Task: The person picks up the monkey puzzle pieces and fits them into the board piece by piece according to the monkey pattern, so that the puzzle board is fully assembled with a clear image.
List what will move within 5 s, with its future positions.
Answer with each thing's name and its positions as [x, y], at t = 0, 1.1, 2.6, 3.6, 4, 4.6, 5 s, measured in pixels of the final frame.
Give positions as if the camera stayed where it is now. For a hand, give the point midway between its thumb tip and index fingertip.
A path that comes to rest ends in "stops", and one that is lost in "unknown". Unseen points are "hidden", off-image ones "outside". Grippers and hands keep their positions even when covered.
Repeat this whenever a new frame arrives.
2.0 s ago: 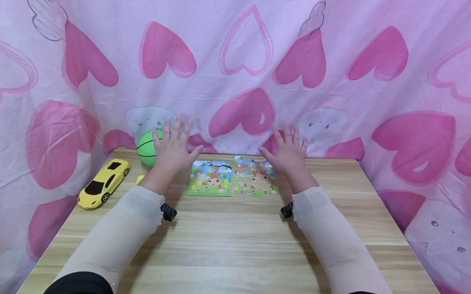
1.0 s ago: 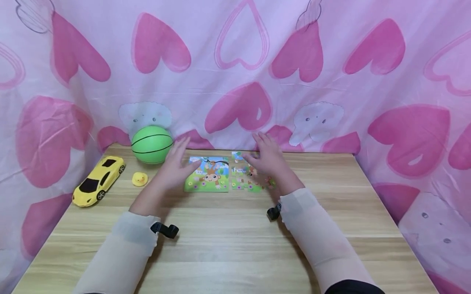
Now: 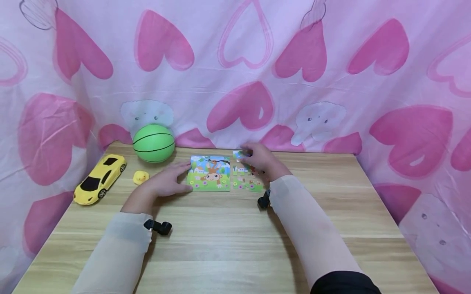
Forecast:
sky and cloud corner puzzle piece: [239, 155] [239, 155] [207, 159] [197, 161] stops
right hand: [240, 153] [239, 155] [207, 155] [199, 163] stops

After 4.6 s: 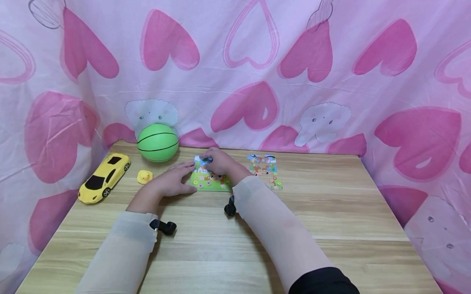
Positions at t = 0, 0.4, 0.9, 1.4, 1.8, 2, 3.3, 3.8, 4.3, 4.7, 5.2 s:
branch and antler edge puzzle piece: [255, 159] [255, 159] [255, 159] [255, 159] [255, 159] [255, 159] [255, 158] [255, 157] [248, 156] [235, 156] [221, 160]
right hand: [201, 162] [202, 161] [221, 154] [246, 151] [258, 151] [261, 153] [259, 158] [258, 156] [250, 153] [238, 154] [224, 157]

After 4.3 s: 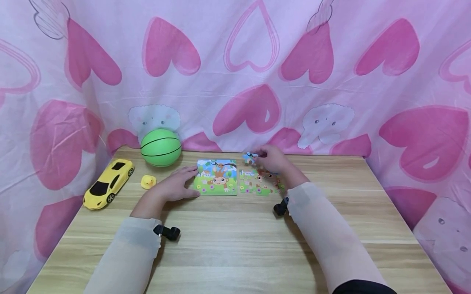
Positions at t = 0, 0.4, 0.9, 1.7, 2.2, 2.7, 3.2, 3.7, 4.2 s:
branch and antler edge puzzle piece: [250, 158] [238, 159] [224, 163] [216, 165] stops
right hand: [253, 156] [240, 157] [226, 161] [217, 165] [216, 165] [215, 166] [214, 166] [214, 165] [231, 156]

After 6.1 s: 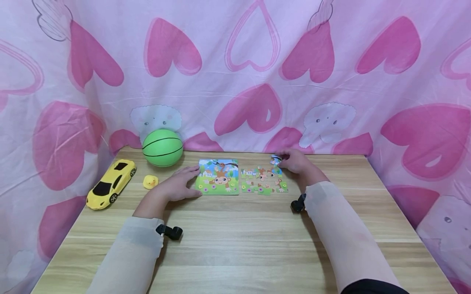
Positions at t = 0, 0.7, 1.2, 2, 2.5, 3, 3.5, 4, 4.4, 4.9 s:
sky and branch corner puzzle piece: [276, 160] [278, 158] [268, 157] [238, 162] [230, 164] stops
right hand: [278, 159] [279, 159] [269, 155] [238, 159] [230, 162] [229, 163] [228, 166] [228, 166] [237, 162] [250, 169]

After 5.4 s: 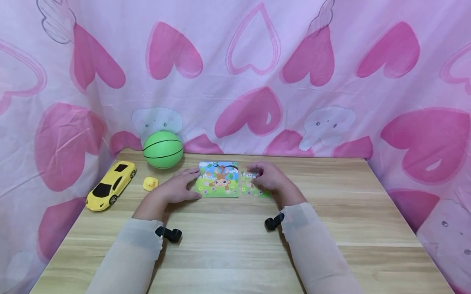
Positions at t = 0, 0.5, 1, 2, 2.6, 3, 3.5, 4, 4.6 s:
white house edge puzzle piece: [249, 176] [249, 174] [249, 171] [216, 170] [208, 173] stops
right hand: [250, 176] [250, 175] [251, 171] [216, 172] [207, 175] [205, 177] stops

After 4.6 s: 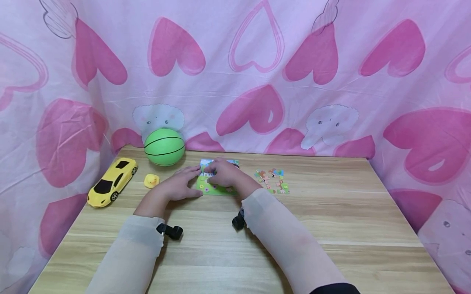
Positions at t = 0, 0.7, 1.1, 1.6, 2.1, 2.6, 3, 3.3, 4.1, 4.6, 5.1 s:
animal face puzzle piece: [265, 176] [265, 176] [265, 176] [265, 176] [264, 176] [264, 175] [265, 175] [266, 176] [250, 168] [225, 173] [220, 175]
right hand: [205, 177] [238, 162] [264, 164] [265, 173] [264, 175] [264, 176] [265, 174] [267, 175] [252, 167] [227, 167] [220, 172]

